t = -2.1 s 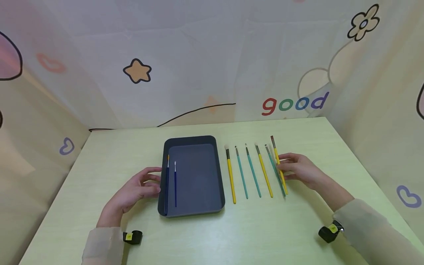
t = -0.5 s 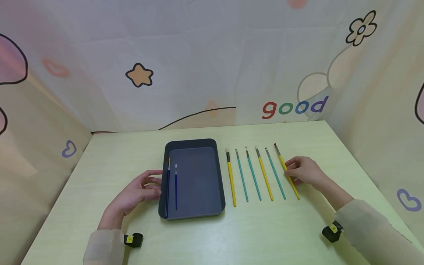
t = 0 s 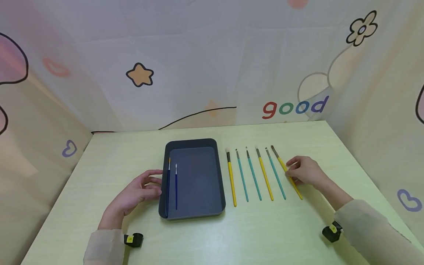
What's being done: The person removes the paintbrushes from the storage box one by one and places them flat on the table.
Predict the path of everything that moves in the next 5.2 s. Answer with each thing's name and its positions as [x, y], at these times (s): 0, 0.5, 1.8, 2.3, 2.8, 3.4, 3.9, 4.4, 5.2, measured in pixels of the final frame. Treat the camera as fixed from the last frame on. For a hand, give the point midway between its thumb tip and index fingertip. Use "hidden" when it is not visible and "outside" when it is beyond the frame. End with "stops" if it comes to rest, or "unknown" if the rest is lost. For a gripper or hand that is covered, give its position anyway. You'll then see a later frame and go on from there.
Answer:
right hand: [283, 168] [283, 168] [283, 167] [283, 165] [273, 160] [246, 161] [224, 164] [210, 166] [193, 176]

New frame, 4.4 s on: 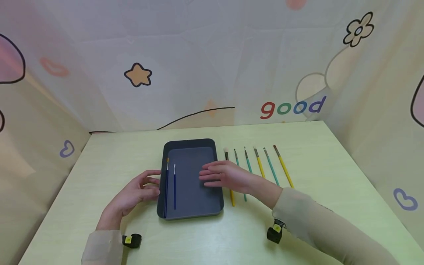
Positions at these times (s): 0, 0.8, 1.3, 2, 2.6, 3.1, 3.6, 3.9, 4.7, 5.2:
long navy paintbrush with orange tip: [166, 188] [166, 188] [166, 188] [166, 188] [165, 187] [169, 186] [176, 184] [179, 182] [197, 181] [210, 179]
short blue paintbrush with white tip: [174, 187] [174, 187] [174, 187] [166, 188] stops
right hand: [209, 166] [191, 176] [184, 176] [176, 176] [169, 180] [172, 178] [179, 174] [182, 171] [198, 170] [210, 169]

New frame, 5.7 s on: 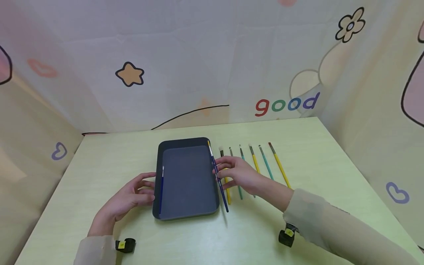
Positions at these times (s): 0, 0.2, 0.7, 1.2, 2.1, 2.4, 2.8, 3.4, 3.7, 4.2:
long navy paintbrush with orange tip: [218, 176] [223, 177] [238, 175] [257, 169] [282, 164] [288, 164] [291, 168] stops
right hand: [217, 166] [222, 167] [237, 164] [254, 159] [277, 155] [282, 155] [285, 158] stops

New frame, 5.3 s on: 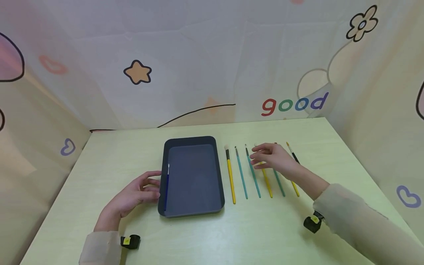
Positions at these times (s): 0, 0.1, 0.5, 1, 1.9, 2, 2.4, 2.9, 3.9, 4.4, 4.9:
short blue paintbrush with white tip: [167, 188] [167, 188] [167, 188] [167, 188] [167, 188] [167, 188] [167, 188] [167, 187] [168, 190] [175, 188] [185, 184]
right hand: [252, 152] [248, 152] [234, 153] [215, 159] [187, 175] [184, 176] [176, 176] [177, 172] [169, 180] [175, 177] [186, 172]

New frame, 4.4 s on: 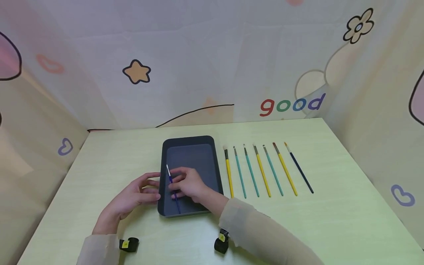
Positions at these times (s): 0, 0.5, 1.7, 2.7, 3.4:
short blue paintbrush with white tip: [174, 188] [184, 184] [222, 169] [231, 170] [224, 174]
right hand: [173, 177] [185, 172] [222, 156] [230, 159] [223, 163]

